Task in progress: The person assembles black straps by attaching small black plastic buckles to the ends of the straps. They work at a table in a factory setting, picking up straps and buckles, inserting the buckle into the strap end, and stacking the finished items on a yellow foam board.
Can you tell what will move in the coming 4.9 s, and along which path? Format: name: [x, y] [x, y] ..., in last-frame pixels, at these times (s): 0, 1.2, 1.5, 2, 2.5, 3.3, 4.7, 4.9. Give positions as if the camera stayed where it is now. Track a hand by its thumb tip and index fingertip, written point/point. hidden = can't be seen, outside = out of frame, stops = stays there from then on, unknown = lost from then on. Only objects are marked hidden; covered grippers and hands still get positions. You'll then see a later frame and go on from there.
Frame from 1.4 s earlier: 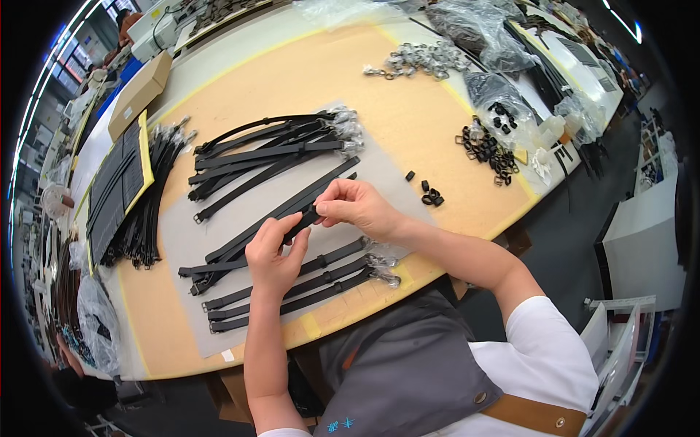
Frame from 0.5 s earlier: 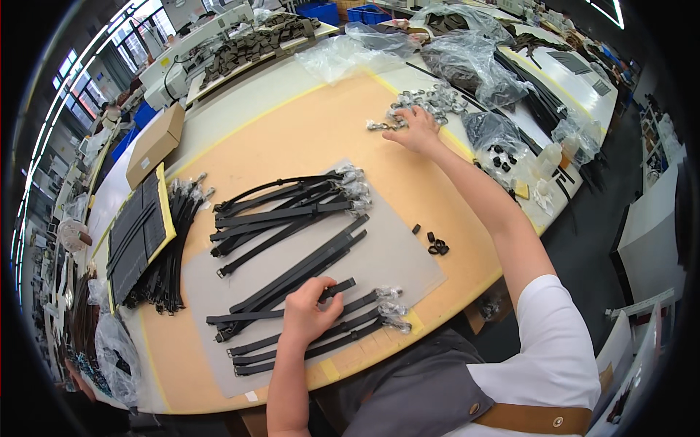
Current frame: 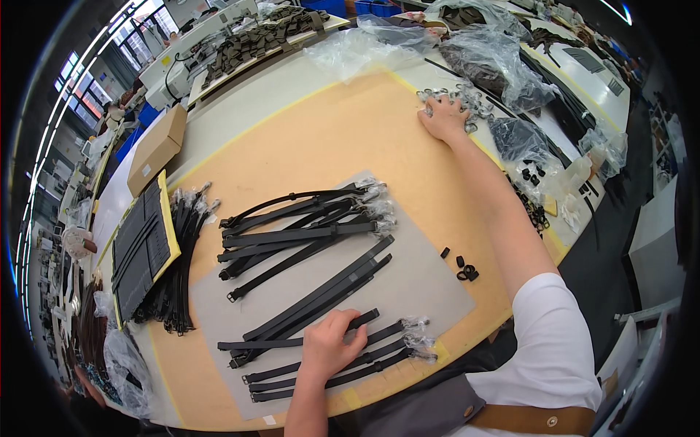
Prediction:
bunch of wrapped metal clasps: [456, 106] [469, 153] stops
metal swivel clasp: hidden hidden hidden hidden hidden [442, 141] [366, 290] [370, 289]
left hand: [363, 326]/[358, 317] [364, 326]/[358, 316] [363, 323]/[358, 314] [367, 323]/[363, 314] [369, 318]/[362, 308] [369, 313]/[363, 302] [357, 315]/[348, 302] [357, 313]/[347, 301]
right hand: [423, 113]/[430, 106] [450, 97]/[459, 100] [442, 86]/[449, 85] [422, 121]/[423, 118] [437, 186]/[428, 173] [430, 144]/[432, 141] [375, 292]/[370, 277] [378, 296]/[377, 284]

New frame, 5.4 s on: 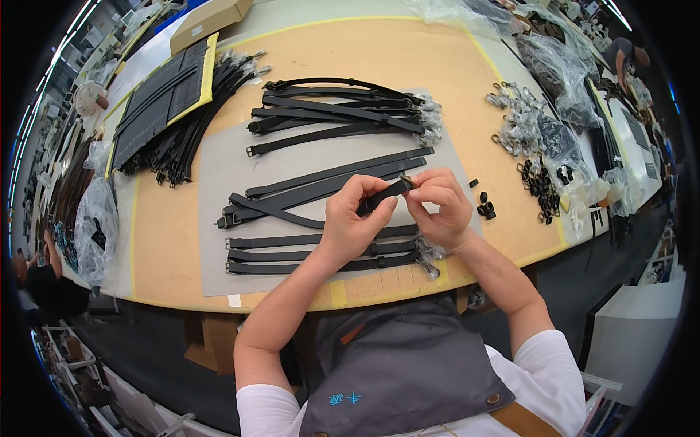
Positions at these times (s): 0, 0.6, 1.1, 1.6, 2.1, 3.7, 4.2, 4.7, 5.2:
black strap with buckle: [317, 224] [311, 237] [310, 227] [317, 215] [322, 207] [327, 215] stops
metal swivel clasp: [408, 181] [401, 183] [403, 199] [399, 209] [399, 214] hidden hidden [411, 216] [419, 213]
left hand: [391, 202]/[384, 189] [394, 199]/[384, 189] [393, 205]/[386, 191] [385, 216]/[380, 199] [387, 221]/[392, 209] [389, 227]/[385, 215] [388, 228]/[388, 210] [375, 231]/[388, 206] [374, 229]/[387, 202]
right hand: [407, 196]/[412, 194] [401, 198]/[401, 199] [410, 198]/[401, 172] [410, 201]/[401, 191] [398, 216]/[390, 213] [394, 218]/[402, 221] [392, 218]/[399, 223] [388, 225]/[396, 226] [391, 220]/[392, 230]

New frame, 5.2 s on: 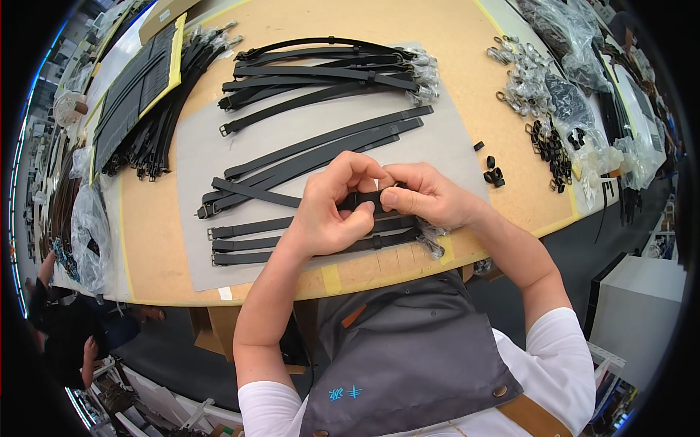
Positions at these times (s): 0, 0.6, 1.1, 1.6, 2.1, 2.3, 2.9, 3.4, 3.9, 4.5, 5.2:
black strap with buckle: [287, 178] [287, 178] [303, 176] [305, 192] [301, 191] [299, 194] [305, 200] [301, 199] [292, 201] [293, 203] [287, 203]
metal swivel clasp: [417, 187] [427, 182] [438, 196] [438, 196] [438, 196] [438, 196] [438, 196] [438, 196] hidden hidden hidden
metal swivel clasp: hidden hidden hidden hidden hidden hidden [516, 101] [416, 162] [386, 148] [389, 152] [393, 160]
small black loop: [479, 146] [479, 146] [479, 146] [478, 147] [411, 148] [393, 158] [386, 172] hidden hidden hidden hidden
left hand: [365, 208]/[378, 176] [370, 194]/[365, 186] [369, 184]/[371, 168] [383, 181]/[382, 163] [383, 171]/[379, 153] [382, 174]/[380, 156] [396, 184]/[394, 162] [386, 178]/[385, 159] [377, 166]/[371, 154] [382, 167]/[377, 153] [377, 171]/[373, 158]
right hand: [384, 196]/[387, 208] [399, 160]/[405, 157] [404, 155]/[407, 152] [477, 148]/[474, 137] [406, 157]/[406, 145] [399, 163]/[406, 151] [515, 103]/[520, 107] [425, 138]/[422, 148] [397, 147]/[403, 151] [397, 156]/[397, 144] [417, 156]/[395, 141]

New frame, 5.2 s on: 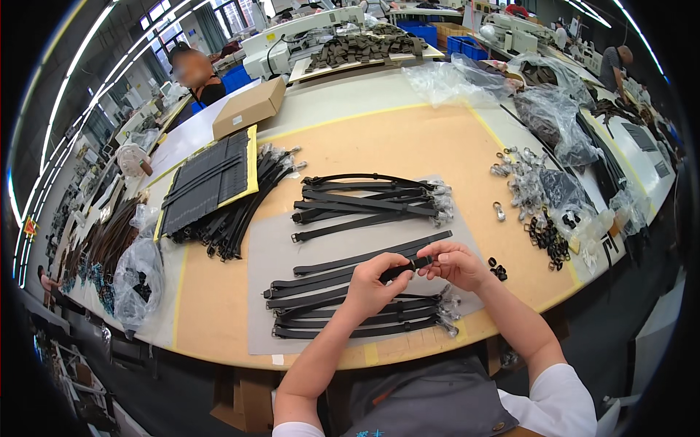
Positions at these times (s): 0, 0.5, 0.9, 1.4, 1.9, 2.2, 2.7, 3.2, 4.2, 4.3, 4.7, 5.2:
black strap with buckle: [346, 291] [348, 295] [346, 297] [344, 298] [345, 299] [344, 299] [344, 300] [346, 296] [364, 298] [364, 298] [364, 298] hidden
metal swivel clasp: [419, 265] [423, 279] [428, 285] [434, 293] [435, 294] [435, 294] [436, 296] [436, 297] [440, 278] [440, 278] [440, 278] hidden
small black loop: [492, 262] [492, 262] [492, 262] [492, 262] [492, 262] [492, 262] [492, 262] [492, 262] [492, 262] [492, 262] [490, 250] [424, 249]
left hand: [408, 273]/[406, 264] [414, 285]/[415, 275] [415, 290]/[416, 277] [412, 290]/[410, 277] [413, 291]/[410, 281] [412, 292]/[410, 282] [410, 293]/[412, 280] [401, 294]/[410, 274] [387, 263]/[383, 256] [387, 263]/[382, 256] [400, 273]/[396, 262] [404, 269]/[403, 255]
right hand: [435, 261]/[420, 252] [421, 275]/[416, 272] [416, 284]/[417, 286] [419, 278]/[422, 285] [420, 282]/[423, 286] [418, 281]/[422, 287] [416, 285]/[423, 288] [415, 283]/[422, 292] [467, 236]/[467, 232] [488, 244]/[491, 239] [490, 252]/[491, 247] [430, 244]/[421, 243]

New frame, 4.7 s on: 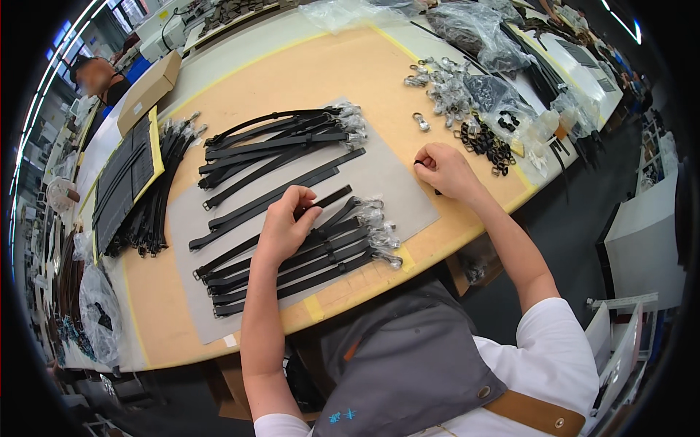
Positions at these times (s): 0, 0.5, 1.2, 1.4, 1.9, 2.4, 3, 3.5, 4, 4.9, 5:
metal swivel clasp: [421, 121] [421, 121] [421, 121] [421, 121] [421, 121] [421, 121] [402, 130] [382, 140] [326, 184] [330, 211] [331, 211]
small black loop: [419, 164] [336, 177] [339, 178] [340, 177] [339, 176] [338, 182] [333, 205] [323, 197] hidden hidden hidden
left hand: [321, 210]/[313, 200] [321, 205]/[316, 190] [316, 204]/[309, 190] [317, 205]/[309, 192] [320, 208]/[313, 194] [321, 205]/[314, 192] [336, 220]/[329, 196] [323, 211]/[318, 194] [314, 205]/[306, 193] [327, 225]/[324, 215] [328, 225]/[324, 214]
right hand: [419, 166]/[421, 161] [342, 170]/[332, 171] [347, 169]/[331, 171] [349, 167]/[333, 170] [348, 170]/[343, 169] [346, 181]/[344, 172] [383, 130]/[386, 128] [388, 142]/[386, 134] [338, 195]/[343, 190] [331, 218]/[329, 217] [330, 219]/[329, 217]

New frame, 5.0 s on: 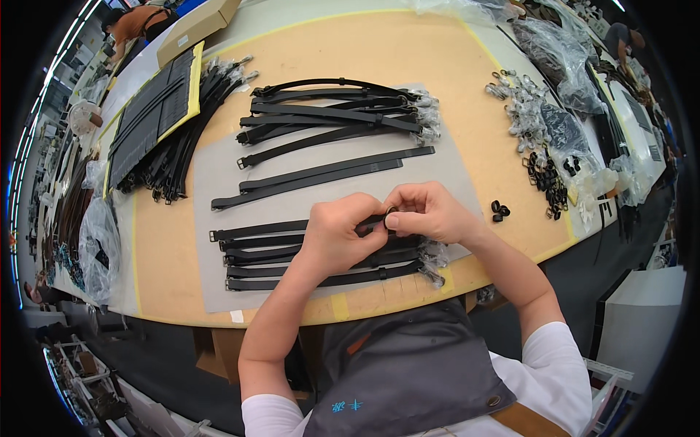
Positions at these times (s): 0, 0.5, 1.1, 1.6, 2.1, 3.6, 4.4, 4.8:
black strap with buckle: [304, 225] [303, 233] [302, 235] [302, 237] [305, 233] [308, 232] [331, 239] [331, 239]
black strap with buckle: [306, 182] [306, 182] [306, 182] [306, 182] [306, 182] [306, 182] [318, 194] [310, 208]
metal swivel clasp: [392, 214] hidden hidden hidden hidden hidden hidden [432, 203]
left hand: [380, 225]/[380, 214] [384, 226]/[377, 211] [383, 227]/[378, 213] [381, 228]/[376, 213] [388, 230]/[385, 215] [392, 235]/[385, 222] [372, 216]/[374, 203] [378, 215]/[378, 193]
right hand: [386, 221]/[383, 217] [389, 212]/[393, 220] [389, 214]/[392, 221] [388, 216]/[393, 221] [391, 219]/[396, 221] [389, 228]/[406, 232] [393, 197]/[401, 188] [464, 184]/[466, 178]

